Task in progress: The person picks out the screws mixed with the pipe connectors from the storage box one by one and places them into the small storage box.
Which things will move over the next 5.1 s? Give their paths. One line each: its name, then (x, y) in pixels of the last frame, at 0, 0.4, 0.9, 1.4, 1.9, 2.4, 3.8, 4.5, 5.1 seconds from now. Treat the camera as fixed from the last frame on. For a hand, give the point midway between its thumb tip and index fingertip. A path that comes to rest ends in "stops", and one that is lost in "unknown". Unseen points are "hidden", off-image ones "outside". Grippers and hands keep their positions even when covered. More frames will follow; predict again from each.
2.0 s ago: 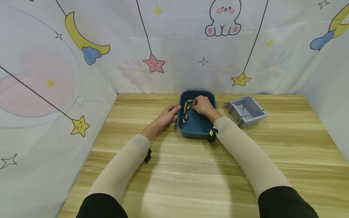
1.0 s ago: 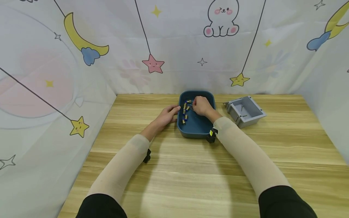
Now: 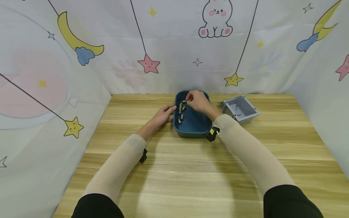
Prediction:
small dark screw: (185, 101) (187, 100) (189, 100) (192, 100) (196, 102) (199, 102) (209, 102) (215, 101) (220, 101)
right hand: (184, 101) (185, 101) (189, 101) (191, 101) (194, 103) (197, 104) (207, 103) (212, 101) (217, 101)

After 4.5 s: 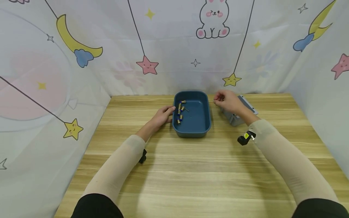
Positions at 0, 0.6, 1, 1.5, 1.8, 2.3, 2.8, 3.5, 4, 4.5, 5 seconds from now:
small dark screw: (214, 101) (218, 101) (222, 100) (227, 99) (228, 99) (229, 99) hidden hidden hidden hidden hidden
right hand: (211, 101) (215, 101) (219, 101) (224, 100) (226, 100) (226, 98) (227, 97) (223, 97) (217, 97) (212, 97) (207, 98)

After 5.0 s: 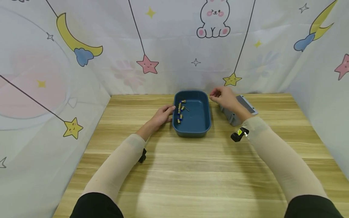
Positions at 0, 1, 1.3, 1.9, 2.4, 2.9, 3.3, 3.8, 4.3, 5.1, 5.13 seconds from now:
right hand: (207, 97) (200, 97) (198, 98) (195, 99) (191, 101) (187, 102) (185, 102) (182, 103) (181, 104) (182, 108) (183, 108)

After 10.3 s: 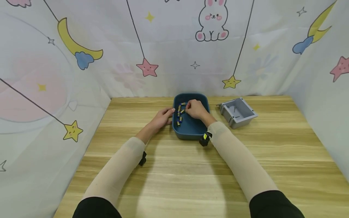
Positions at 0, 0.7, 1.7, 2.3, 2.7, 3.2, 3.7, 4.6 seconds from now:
small dark screw: hidden (184, 109) (183, 108) (185, 110) (186, 111) (188, 111) (193, 109) (205, 102)
right hand: (183, 110) (182, 109) (181, 107) (183, 110) (184, 112) (187, 112) (192, 110) (203, 104)

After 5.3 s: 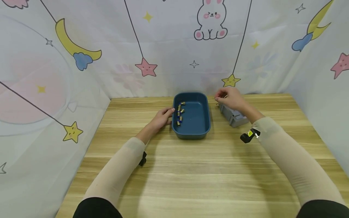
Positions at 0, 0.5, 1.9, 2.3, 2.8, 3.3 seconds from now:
small dark screw: (215, 99) (220, 99) (230, 101) hidden hidden hidden
right hand: (212, 99) (217, 98) (227, 100) stops

